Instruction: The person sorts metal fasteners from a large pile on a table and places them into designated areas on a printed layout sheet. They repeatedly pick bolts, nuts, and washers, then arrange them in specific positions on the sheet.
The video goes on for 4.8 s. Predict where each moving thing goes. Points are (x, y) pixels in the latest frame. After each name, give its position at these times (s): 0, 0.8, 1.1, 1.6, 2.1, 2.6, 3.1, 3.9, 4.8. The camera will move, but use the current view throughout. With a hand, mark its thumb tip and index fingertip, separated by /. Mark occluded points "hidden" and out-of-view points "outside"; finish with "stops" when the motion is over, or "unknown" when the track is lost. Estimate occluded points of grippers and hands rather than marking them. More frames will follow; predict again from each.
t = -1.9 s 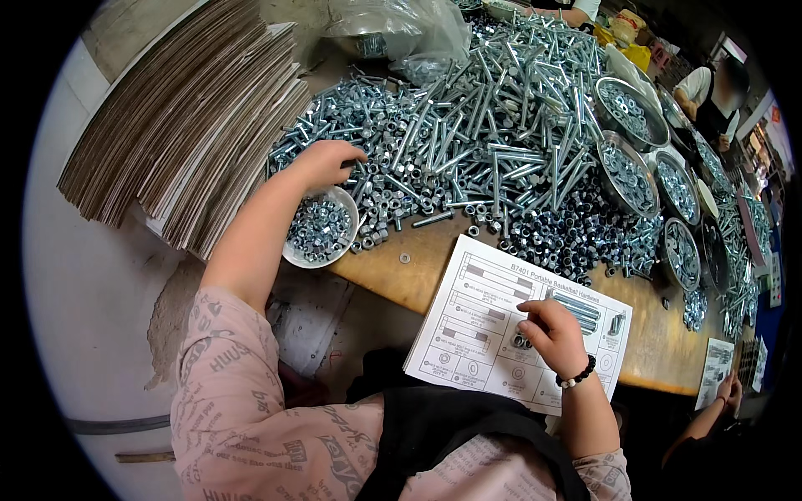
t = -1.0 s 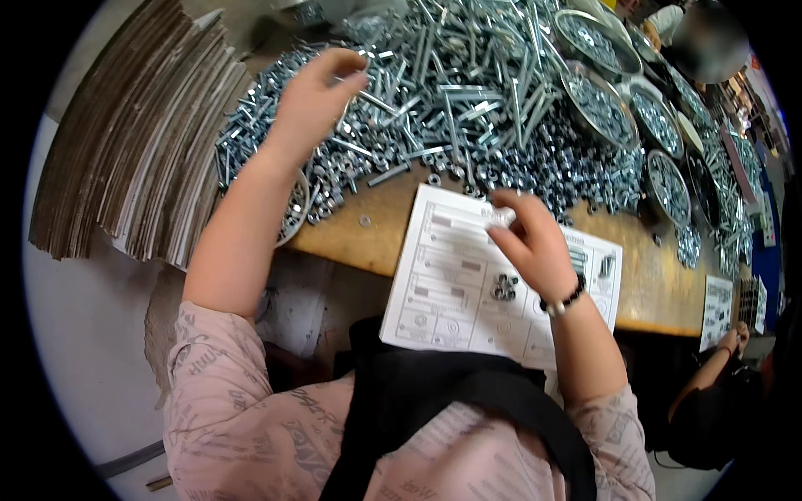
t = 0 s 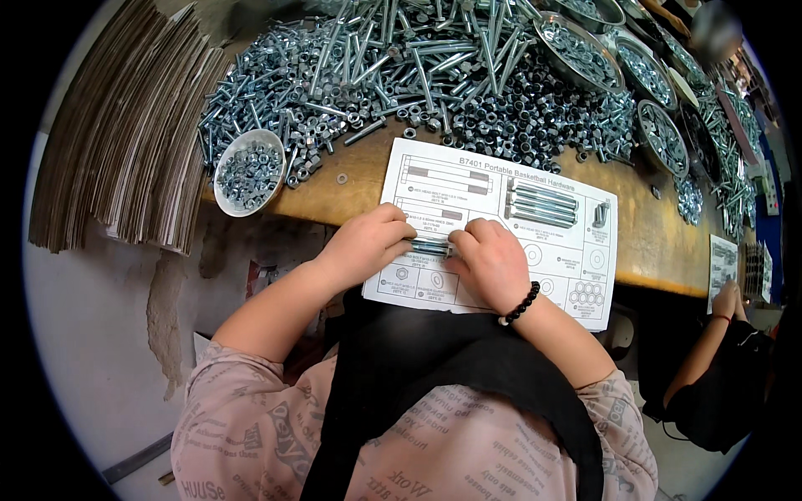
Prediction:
small silver nut: hidden hidden (343, 196) (400, 272) stops
large flat washer: hidden hidden hidden hidden hidden hidden (648, 126) (592, 256) (596, 260)
left hand: (407, 250)/(410, 235) (272, 166)/(275, 156) (340, 207)/(344, 186) (392, 285)/(401, 265) (389, 167)/(389, 154) (365, 162)/(368, 153) (368, 162)/(373, 156) (368, 158)/(371, 152) (374, 165)/(380, 157)
right hand: (452, 261)/(458, 248) (504, 241)/(508, 217) (526, 236)/(531, 215) (556, 241)/(563, 220) (642, 212)/(642, 207) (648, 143)/(650, 139) (642, 130)/(643, 121) (591, 258)/(593, 249) (585, 71)/(579, 52)

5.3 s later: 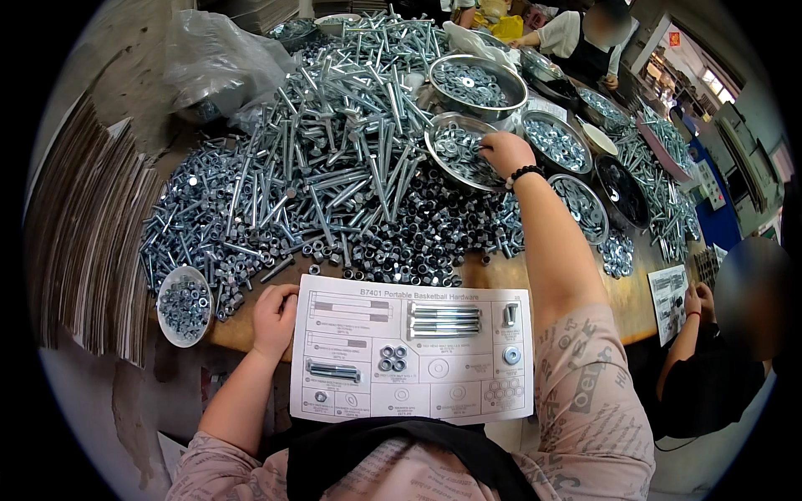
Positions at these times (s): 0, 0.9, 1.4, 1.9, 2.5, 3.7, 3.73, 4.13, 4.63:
stack of silver washers: (482, 148) (468, 200) (417, 315) (454, 354) hidden (455, 392) stops
left hand: (293, 297)/(296, 291) (335, 308)/(325, 261) (415, 339)/(430, 292) (446, 365)/(464, 343) (449, 396)/(463, 385) (470, 253)/(470, 253) (464, 258)/(464, 258) (452, 269)/(452, 264) (466, 278)/(474, 268)
right hand: (483, 153)/(482, 146) (469, 206)/(466, 205) (434, 319)/(418, 311) (509, 339)/(474, 325) (578, 350)/(559, 335) (504, 233)/(507, 230) (503, 233)/(505, 230) (501, 236)/(498, 234) (503, 240)/(504, 234)

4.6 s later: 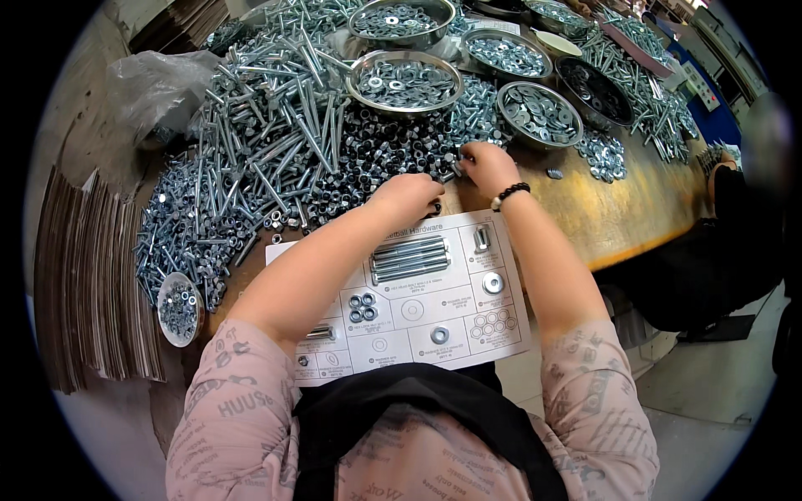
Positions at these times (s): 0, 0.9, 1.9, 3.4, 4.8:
printed hardware layout sheet: (395, 299) (395, 299) (395, 299) (395, 299) (377, 309)
bunch of dark lock nuts: (465, 157) (505, 319) (504, 325) (504, 325) (498, 330)
bunch of dark lock nuts: (435, 207) (482, 318) (483, 327) stops
bunch of dark lock nuts: hidden hidden hidden (484, 191) (494, 319)
bunch of dark lock nuts: hidden hidden hidden (425, 200) (478, 322)
left hand: (430, 211)/(438, 198) (477, 327)/(482, 314) (472, 324)/(479, 306) (422, 212)/(431, 202) (275, 261)/(278, 240)
right hand: (462, 163)/(464, 157) (511, 330)/(510, 310) (510, 315)/(508, 295) (478, 207)/(472, 191) (537, 334)/(537, 315)

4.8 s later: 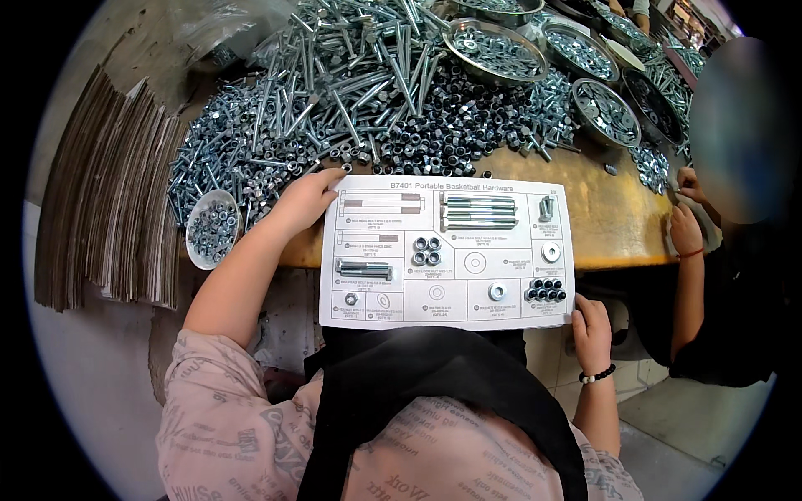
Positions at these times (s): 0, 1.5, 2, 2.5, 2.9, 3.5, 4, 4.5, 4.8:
printed hardware layout sheet: (447, 253) (663, 242) (724, 190) (724, 190) (724, 190) (724, 190) (724, 190) hidden hidden
pair of medium silver bolts: (363, 268) (595, 260) (636, 270) hidden hidden hidden hidden hidden hidden
small silver nut: (350, 299) (585, 286) (633, 295) hidden hidden hidden hidden hidden hidden
large flat washer: (551, 252) (685, 249) (689, 247) hidden hidden hidden hidden hidden hidden
stack of silver washers: (497, 292) (664, 274) (677, 273) hidden hidden hidden hidden hidden hidden
bunch of dark lock nuts: (555, 296) (688, 277) (693, 272) hidden hidden hidden hidden hidden hidden
bunch of dark lock nuts: (536, 294) (681, 276) (688, 273) hidden hidden hidden hidden hidden hidden
bunch of dark lock nuts: (554, 284) (689, 269) (694, 266) hidden hidden hidden hidden hidden hidden
bunch of dark lock nuts: (538, 284) (682, 268) (689, 267) hidden hidden hidden hidden hidden hidden
large flat washer: hidden hidden hidden hidden hidden (621, 117) (561, 220) (548, 254) (548, 254)
left hand: (333, 194)/(340, 174) (536, 202)/(535, 172) (457, 208)/(466, 181) (444, 237)/(458, 204) (444, 239)/(457, 208) (444, 237)/(457, 207) (441, 234)/(457, 203) (445, 233)/(458, 203) (447, 235)/(460, 204)
right hand: (576, 315)/(578, 296) (574, 321)/(572, 302) (618, 304)/(610, 303) (627, 168)/(629, 164) (609, 143)/(615, 135) (617, 118)/(618, 120) (564, 218)/(565, 216) (552, 237)/(559, 229) (545, 93)/(546, 88)

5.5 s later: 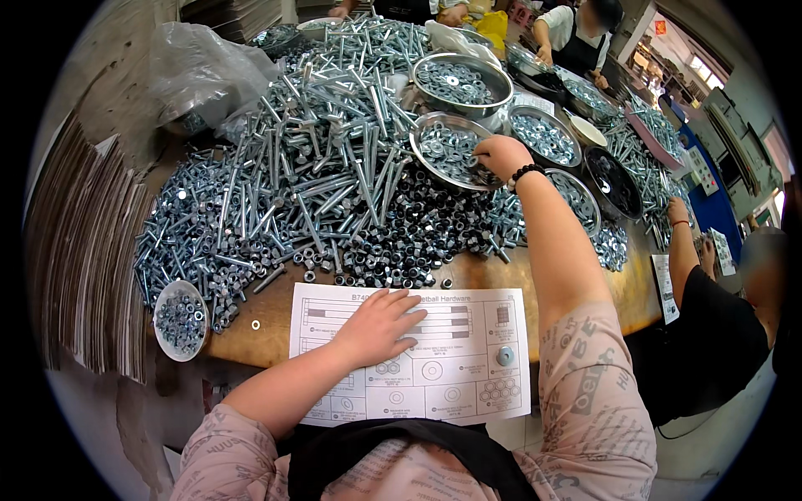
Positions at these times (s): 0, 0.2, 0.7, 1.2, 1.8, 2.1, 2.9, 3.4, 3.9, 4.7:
stack of silver washers: hidden (485, 153) (453, 240) (432, 322) (454, 370) (458, 396) stops
short silver bolt: hidden hidden hidden hidden hidden hidden (505, 254) (515, 272) (504, 311) hidden
short silver bolt: hidden hidden hidden hidden hidden hidden hidden (493, 243) (500, 314) hidden
left hand: (411, 342)/(423, 311) (413, 342)/(424, 312) (406, 284)/(414, 264) (419, 299)/(436, 276) (447, 375)/(462, 352) (448, 398)/(457, 384) (452, 289)/(460, 269) (480, 265)/(480, 264) (494, 322)/(496, 310) (447, 262)/(446, 260)
right hand: (480, 160)/(476, 156) (484, 153)/(484, 148) (457, 228)/(450, 226) (433, 320)/(431, 296) (479, 350)/(467, 341) (551, 338)/(547, 330) (507, 262)/(508, 247) (512, 275)/(508, 264) (505, 302)/(502, 298) (471, 250)/(476, 249)

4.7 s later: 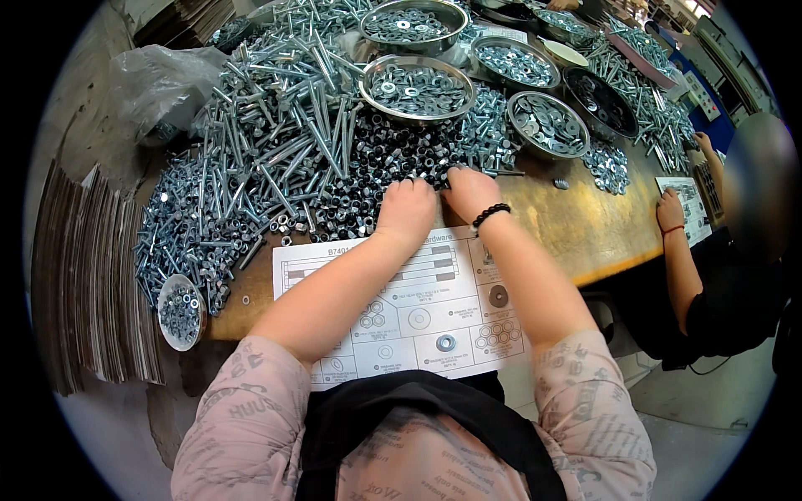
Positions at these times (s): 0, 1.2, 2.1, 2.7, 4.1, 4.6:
bunch of dark lock nuts: (445, 183) (476, 208) (509, 334) stops
bunch of dark lock nuts: hidden (453, 250) (490, 339) stops
bunch of dark lock nuts: hidden hidden hidden (432, 181) (511, 314) (506, 323)
left hand: (425, 203)/(424, 201) (451, 260)/(455, 246) (477, 334)/(488, 327) (415, 218)/(414, 218) (483, 320)/(488, 310) (464, 292)/(480, 283)
right hand: (452, 187)/(457, 186) (475, 219)/(472, 206) (514, 338)/(512, 321) (440, 189)/(437, 179) (515, 320)/(514, 310) (509, 288)/(505, 283)

